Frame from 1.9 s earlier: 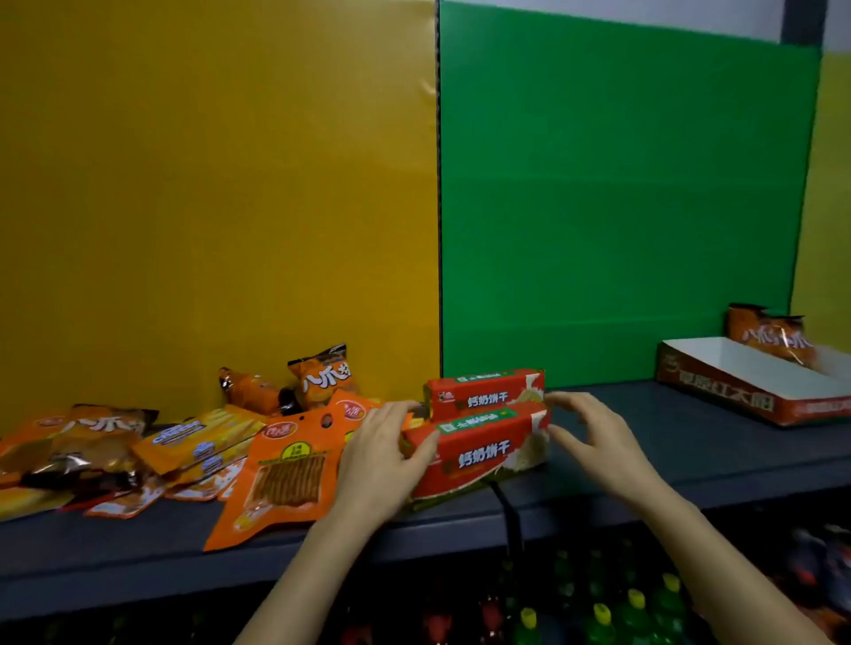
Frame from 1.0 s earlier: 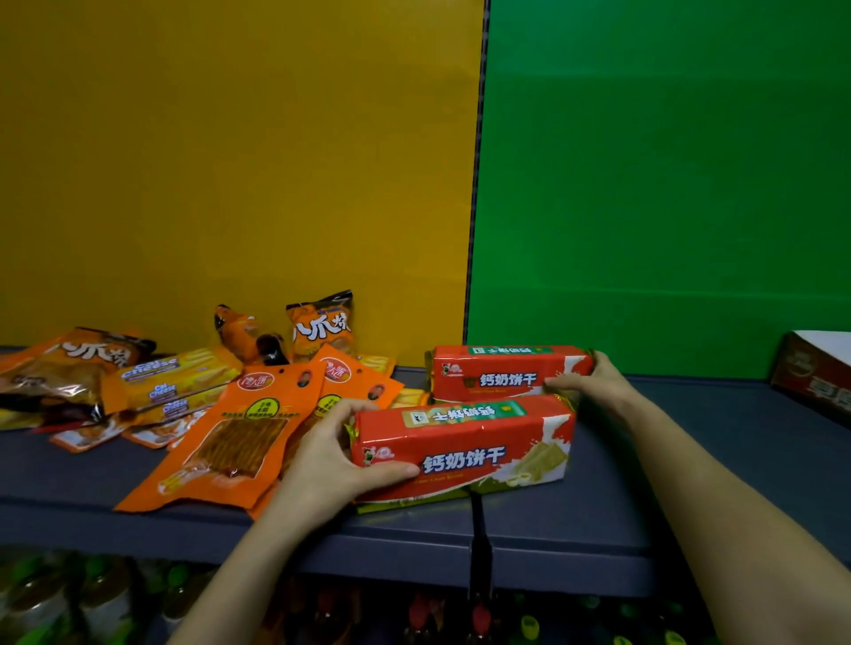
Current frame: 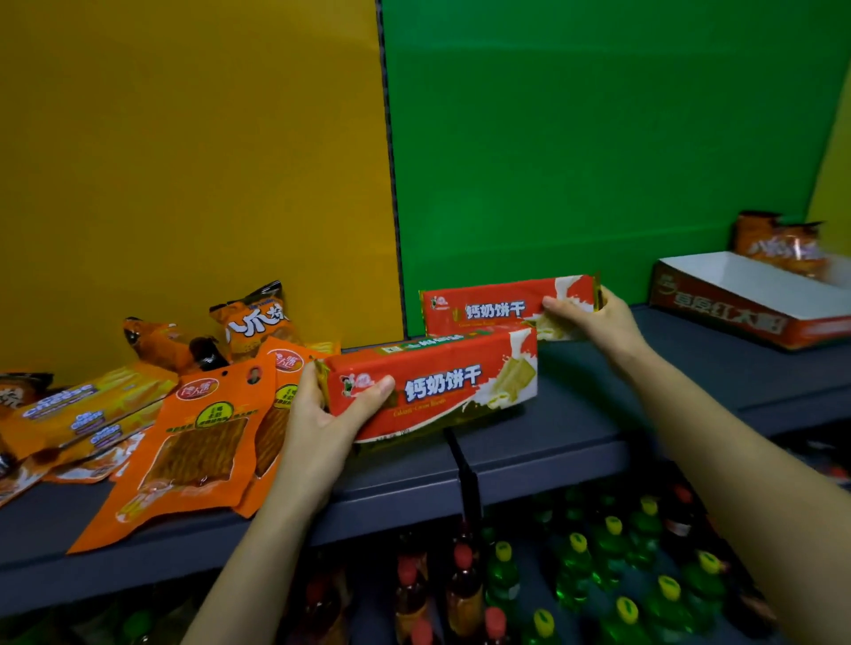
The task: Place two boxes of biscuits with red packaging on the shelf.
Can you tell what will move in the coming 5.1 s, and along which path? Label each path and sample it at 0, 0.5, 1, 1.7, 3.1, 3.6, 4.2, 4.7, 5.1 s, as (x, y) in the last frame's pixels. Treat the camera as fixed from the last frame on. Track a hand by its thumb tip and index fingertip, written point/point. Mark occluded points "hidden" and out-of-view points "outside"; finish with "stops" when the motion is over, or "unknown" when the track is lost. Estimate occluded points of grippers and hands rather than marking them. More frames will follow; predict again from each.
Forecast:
red biscuit pack: (433, 383) (656, 349) outside outside outside outside outside outside outside
red biscuit pack: (509, 309) (791, 280) outside outside outside outside outside outside outside
left hand: (392, 375)/(362, 348) (593, 334)/(568, 313) outside outside outside outside outside outside outside
right hand: (544, 302)/(559, 293) (837, 278)/outside outside outside outside outside outside outside outside

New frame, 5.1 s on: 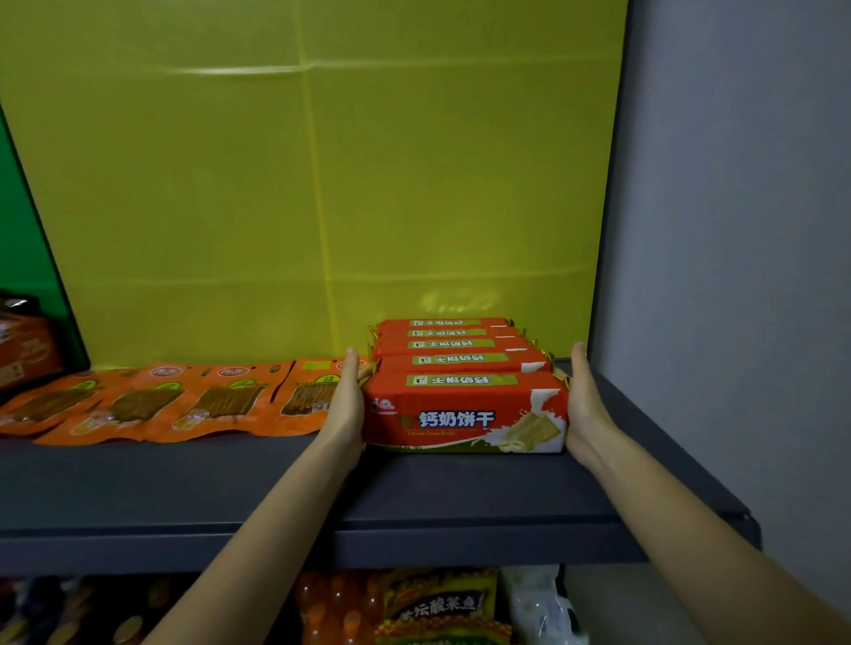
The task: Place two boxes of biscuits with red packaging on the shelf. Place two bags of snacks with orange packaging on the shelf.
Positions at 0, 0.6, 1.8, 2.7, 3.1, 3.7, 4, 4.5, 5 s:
red biscuit pack: (460, 362) (438, 386) stops
red biscuit pack: (465, 414) (442, 415) stops
left hand: (360, 343)/(386, 362) (330, 354)/(330, 355) unknown
right hand: (575, 341)/(523, 372) (547, 331)/(545, 317) outside outside outside outside outside outside outside

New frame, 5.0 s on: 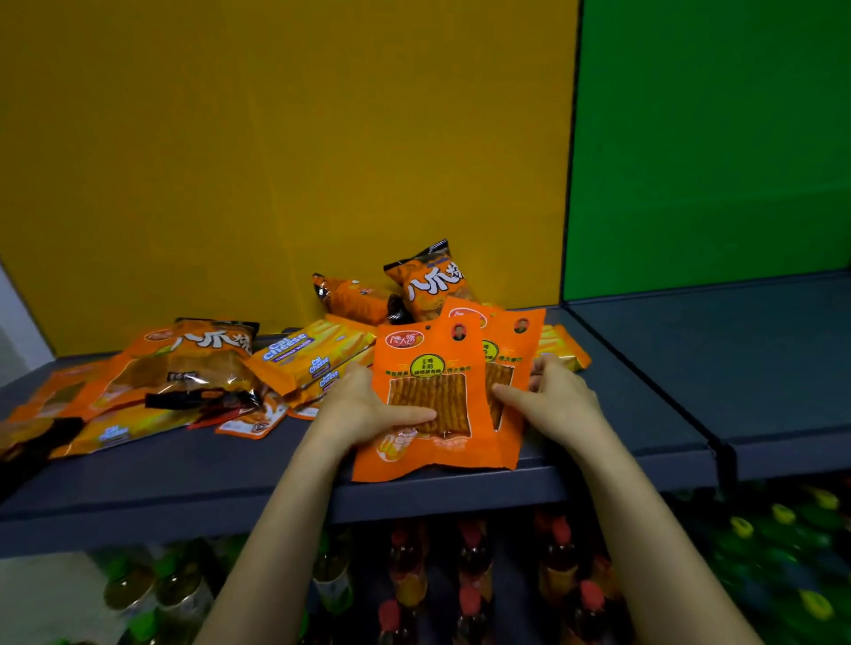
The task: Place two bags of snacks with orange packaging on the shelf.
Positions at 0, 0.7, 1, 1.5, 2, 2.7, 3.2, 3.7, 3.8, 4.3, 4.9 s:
flat orange snack-stick bag: (427, 402) (531, 353) (799, 365) outside outside outside outside outside outside outside outside
flat orange snack-stick bag: (500, 383) (701, 350) outside outside outside outside outside outside outside outside outside
left hand: (438, 407)/(386, 379) (532, 351)/(520, 330) (800, 361)/(781, 339) outside outside outside outside outside outside outside outside
right hand: (487, 378)/(518, 372) (763, 365)/(747, 356) outside outside unknown

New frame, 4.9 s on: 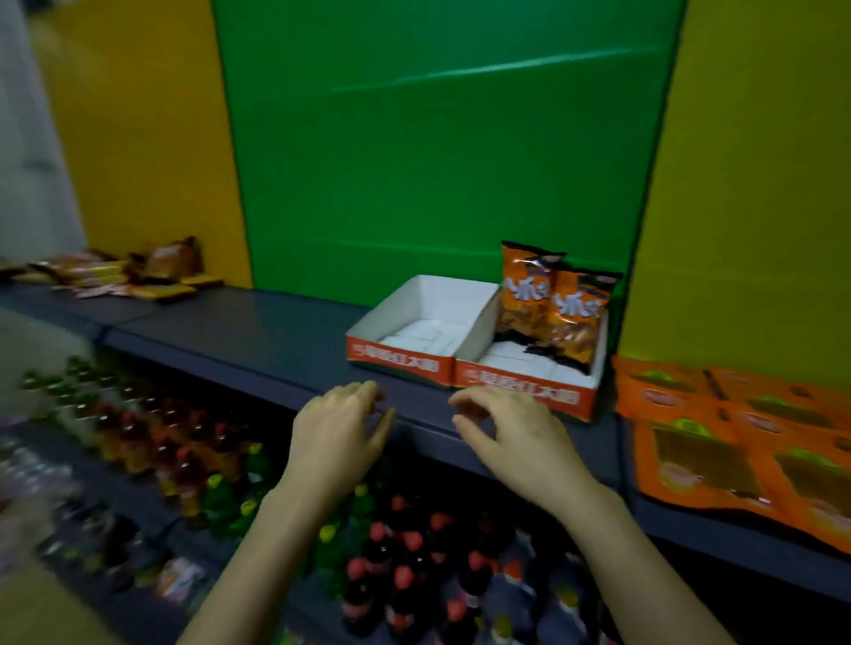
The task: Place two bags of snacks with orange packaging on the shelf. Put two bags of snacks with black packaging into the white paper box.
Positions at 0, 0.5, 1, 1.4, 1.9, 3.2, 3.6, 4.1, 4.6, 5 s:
orange and black snack bag: (144, 261) (144, 261) (144, 261) (144, 261) (144, 261) (178, 270) (185, 273) (152, 238) (159, 258) (212, 308)
orange and black snack bag: (173, 261) (173, 261) (173, 261) (173, 261) (173, 261) (178, 250) (183, 252) (165, 248) (165, 260) (184, 306)
left hand: (390, 423)/(375, 418) outside outside outside (57, 277)/(60, 277) (166, 245)/(159, 242) (171, 254)/(165, 248) (131, 227)/(128, 221) (136, 247)/(130, 242) (176, 287)/(182, 294)
right hand: (450, 409)/(441, 389) (70, 398)/(82, 385) outside (11, 312)/(20, 308) (87, 273)/(98, 270) (155, 244)/(184, 249) (153, 241)/(198, 248) (143, 240)/(169, 243) (148, 253)/(166, 256) (165, 296)/(190, 302)

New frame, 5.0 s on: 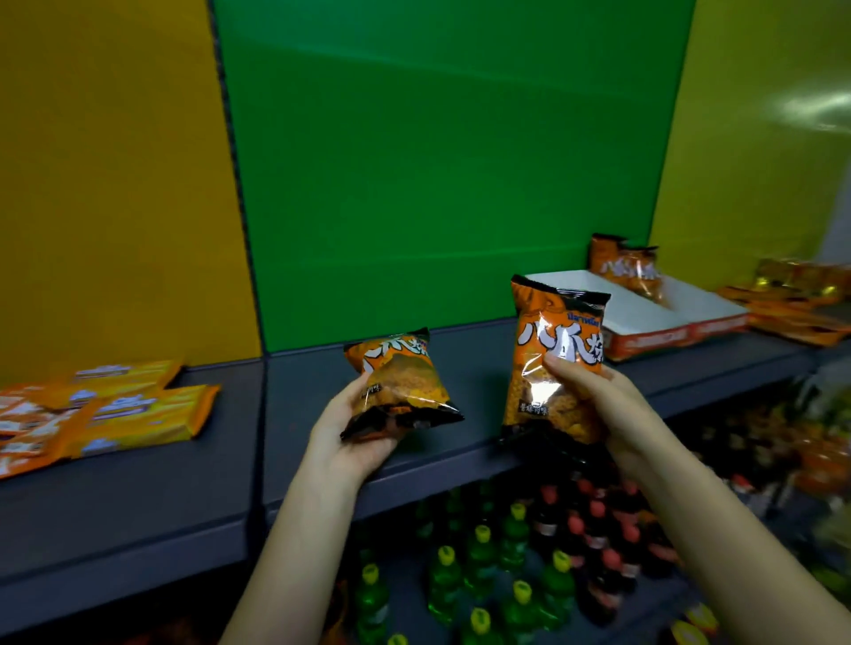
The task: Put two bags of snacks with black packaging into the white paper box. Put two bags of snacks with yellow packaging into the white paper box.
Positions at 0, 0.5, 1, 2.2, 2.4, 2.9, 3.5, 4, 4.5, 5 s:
orange and black snack bag: (400, 384) (584, 345) (662, 283) (638, 269) (636, 271) (634, 274) (632, 281) (631, 268) stops
orange and black snack bag: (556, 366) (737, 333) (762, 274) (688, 249) (680, 261) (670, 275) stops
left hand: (385, 368)/(401, 375) (583, 314)/(591, 332) (681, 268)/(681, 267) (658, 269)/(625, 258) (652, 270)/(623, 259) (645, 276)/(623, 263) (632, 281)/(613, 267) (639, 283)/(622, 283) (569, 408)/(562, 427) (327, 568)/(261, 603)
right hand: (540, 362)/(538, 360) (723, 329)/(713, 331) (764, 260)/(752, 272) (690, 249)/(678, 247) (689, 257)/(668, 253) (671, 274)/(672, 264) (668, 280)/(680, 248) (681, 275)/(662, 264) (594, 358)/(563, 339) (359, 465)/(322, 438)

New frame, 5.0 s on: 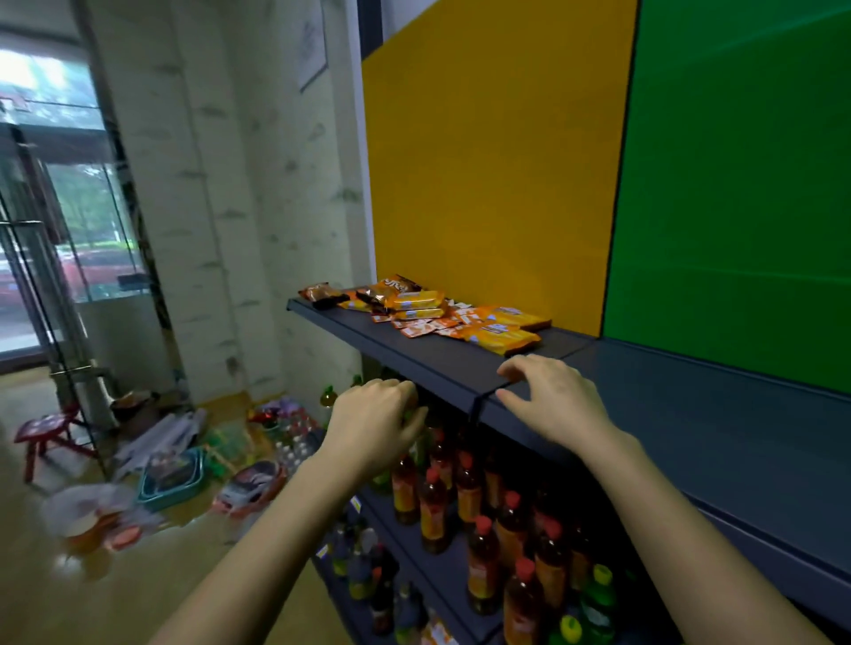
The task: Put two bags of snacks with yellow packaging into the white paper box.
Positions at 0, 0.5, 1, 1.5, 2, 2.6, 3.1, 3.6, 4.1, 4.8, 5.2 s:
yellow Cal Cheese wafer pack: (512, 318) (512, 318) (512, 318) (513, 319) (521, 322) (514, 307) (550, 299) outside hidden hidden outside
yellow Cal Cheese wafer pack: (497, 338) (497, 338) (497, 338) (494, 336) (495, 343) (476, 336) (546, 342) outside hidden hidden hidden
left hand: (432, 394)/(416, 389) (433, 329)/(426, 329) (479, 306)/(474, 305) (507, 307)/(493, 317) (508, 316)/(503, 313) (502, 315)/(504, 306) (535, 301)/(537, 291) (815, 438)/(821, 409) unknown
right hand: (493, 381)/(494, 360) (497, 316)/(505, 305) (503, 322)/(540, 338) (484, 325)/(537, 331) (487, 332)/(535, 340) (473, 329)/(499, 333) (550, 336)/(594, 336) outside unknown

